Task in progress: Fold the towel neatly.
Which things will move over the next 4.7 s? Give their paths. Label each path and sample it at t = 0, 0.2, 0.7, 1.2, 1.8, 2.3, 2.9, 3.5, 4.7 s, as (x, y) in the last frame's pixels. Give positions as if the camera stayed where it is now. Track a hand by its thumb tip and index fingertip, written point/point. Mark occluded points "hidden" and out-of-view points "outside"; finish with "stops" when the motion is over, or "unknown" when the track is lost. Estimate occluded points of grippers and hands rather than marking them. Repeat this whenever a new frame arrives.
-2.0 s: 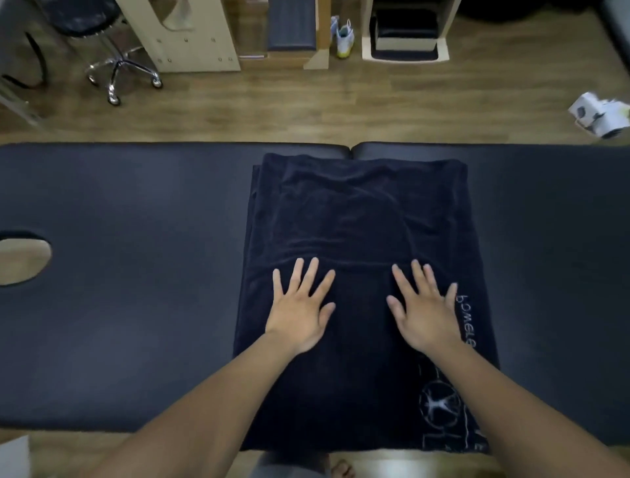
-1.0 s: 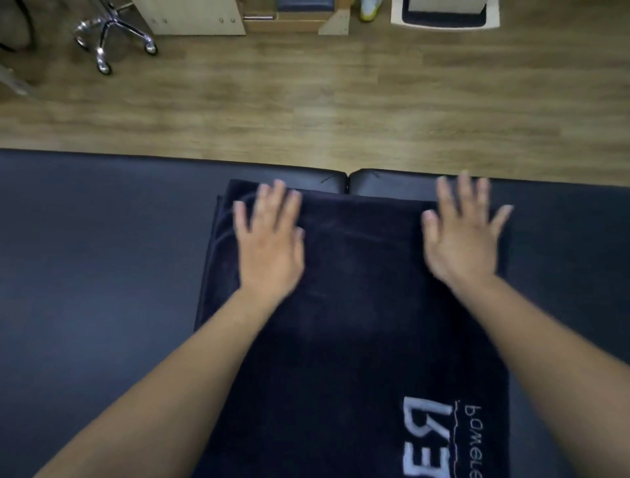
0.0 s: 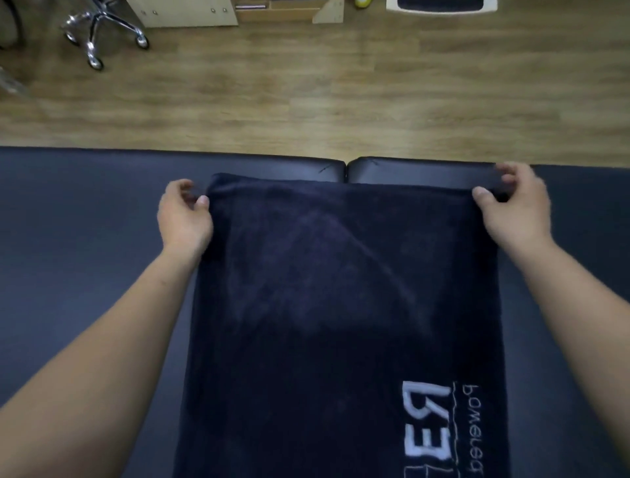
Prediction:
navy towel with white logo: (349, 350) (350, 347) (346, 302) (346, 306) (343, 337) (344, 366) (342, 449) outside (336, 383)
left hand: (205, 199)/(196, 189) (237, 244)/(205, 233) (234, 161)/(227, 164) (325, 292)/(319, 254) (310, 358)/(307, 316) (236, 472)/(232, 423) outside outside (167, 407)/(174, 419)
right hand: (476, 190)/(489, 172) (482, 255)/(499, 256) (465, 192)/(468, 193) (379, 299)/(383, 263) (377, 341)/(388, 303) outside/(414, 437) outside outside (496, 439)/(494, 434)

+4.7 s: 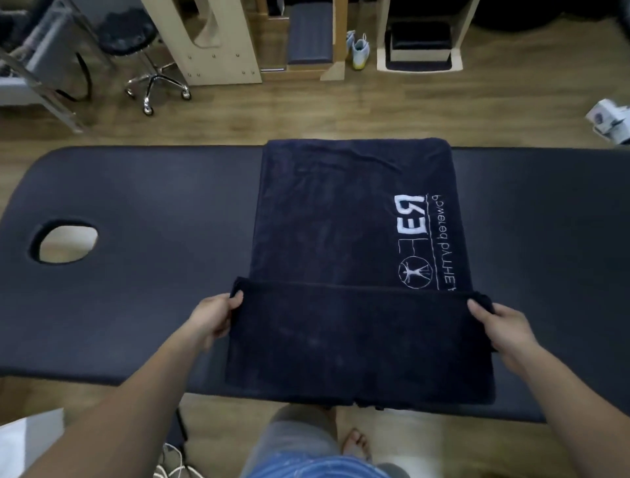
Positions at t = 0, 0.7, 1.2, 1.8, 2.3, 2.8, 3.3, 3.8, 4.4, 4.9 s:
navy towel with white logo: (359, 271) (360, 257) (360, 266) (362, 281) (364, 272) (366, 261) (362, 258) (361, 281) stops
left hand: (243, 294)/(247, 304) (248, 282)/(251, 282) (251, 292)/(252, 293) (260, 349)/(263, 345) (279, 325)/(283, 328) (250, 290)/(264, 271) (239, 314)/(248, 310) (269, 362)/(268, 358) (272, 360)/(270, 349) (264, 371)/(258, 373)
right hand: (468, 300)/(468, 302) (472, 271)/(474, 275) (470, 336)/(467, 329) (474, 389)/(472, 373) (465, 358)/(460, 347) (508, 300)/(489, 290) (493, 349)/(480, 338) (463, 364)/(465, 366) (461, 352)/(460, 341) (472, 385)/(469, 377)

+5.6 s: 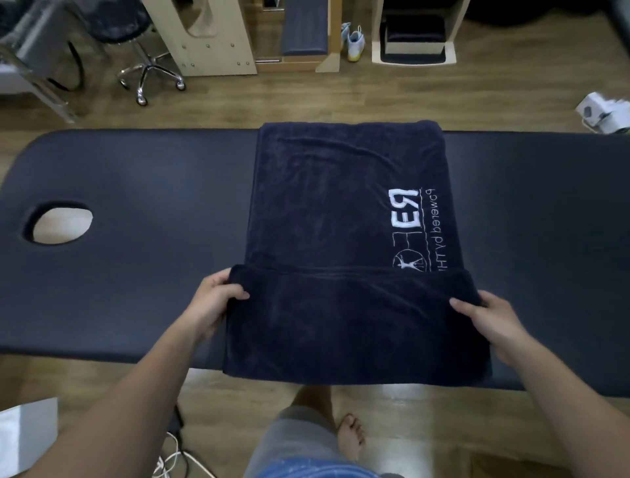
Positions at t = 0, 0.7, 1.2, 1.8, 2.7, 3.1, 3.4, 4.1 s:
navy towel with white logo: (354, 256) (352, 246) (351, 246) (352, 252) (364, 337) (359, 263) (353, 234) (357, 236)
left hand: (249, 300)/(258, 280) (273, 266)/(281, 257) (265, 246)/(247, 265) (248, 331)/(238, 335) (216, 431)/(238, 399) (241, 299)/(229, 297) (268, 233)/(264, 241) (279, 250)/(273, 263)
right hand: (451, 302)/(454, 298) (440, 282)/(444, 258) (450, 259)/(449, 262) (465, 351)/(464, 354) (520, 433)/(495, 409) (519, 273)/(503, 276) (465, 222)/(460, 244) (440, 249)/(444, 258)

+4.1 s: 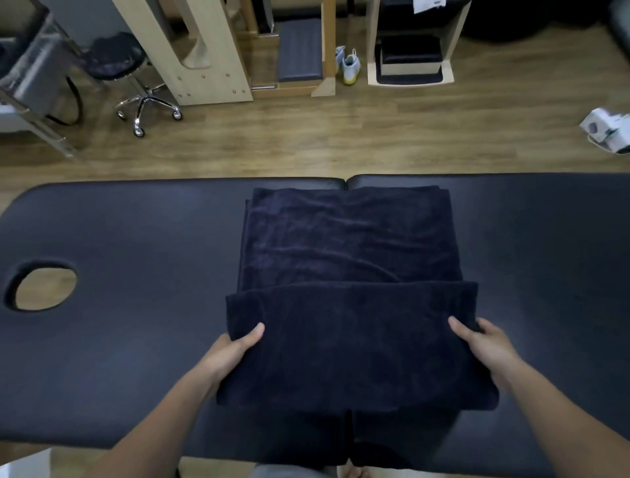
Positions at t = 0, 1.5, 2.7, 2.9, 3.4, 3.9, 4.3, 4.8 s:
navy towel with white logo: (354, 304) (356, 342) (349, 333) (349, 330) (349, 330) (346, 329) (348, 329) (355, 333)
left hand: (269, 327)/(265, 335) (246, 426)/(258, 373) (256, 309)/(238, 295) (257, 304)/(242, 290) (257, 304)/(240, 295) (318, 329)/(301, 288) (362, 354)/(336, 308) (307, 312)/(302, 271)
right hand: (447, 319)/(451, 325) (474, 456)/(465, 392) (428, 302)/(450, 287) (429, 296)/(446, 283) (429, 295)/(446, 278) (368, 293)/(369, 261) (351, 291)/(361, 267) (427, 301)/(417, 274)

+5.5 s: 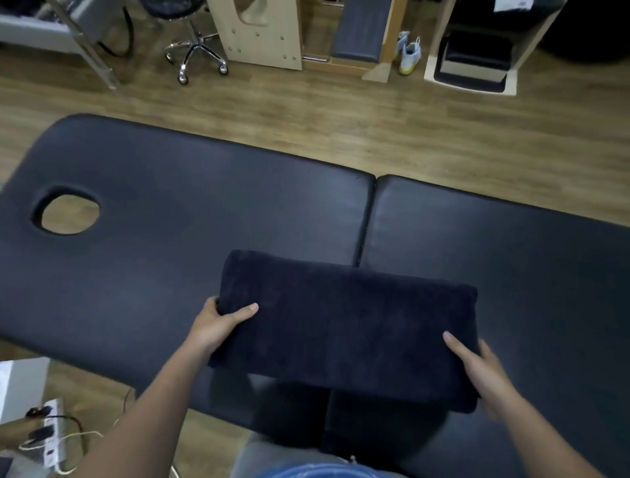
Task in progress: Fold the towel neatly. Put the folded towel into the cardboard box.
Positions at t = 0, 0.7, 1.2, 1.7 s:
navy towel with white logo: (348, 330) (382, 440) outside outside
left hand: (260, 307)/(235, 304) (314, 360)/(304, 350) outside outside
right hand: (441, 334)/(450, 336) outside outside outside

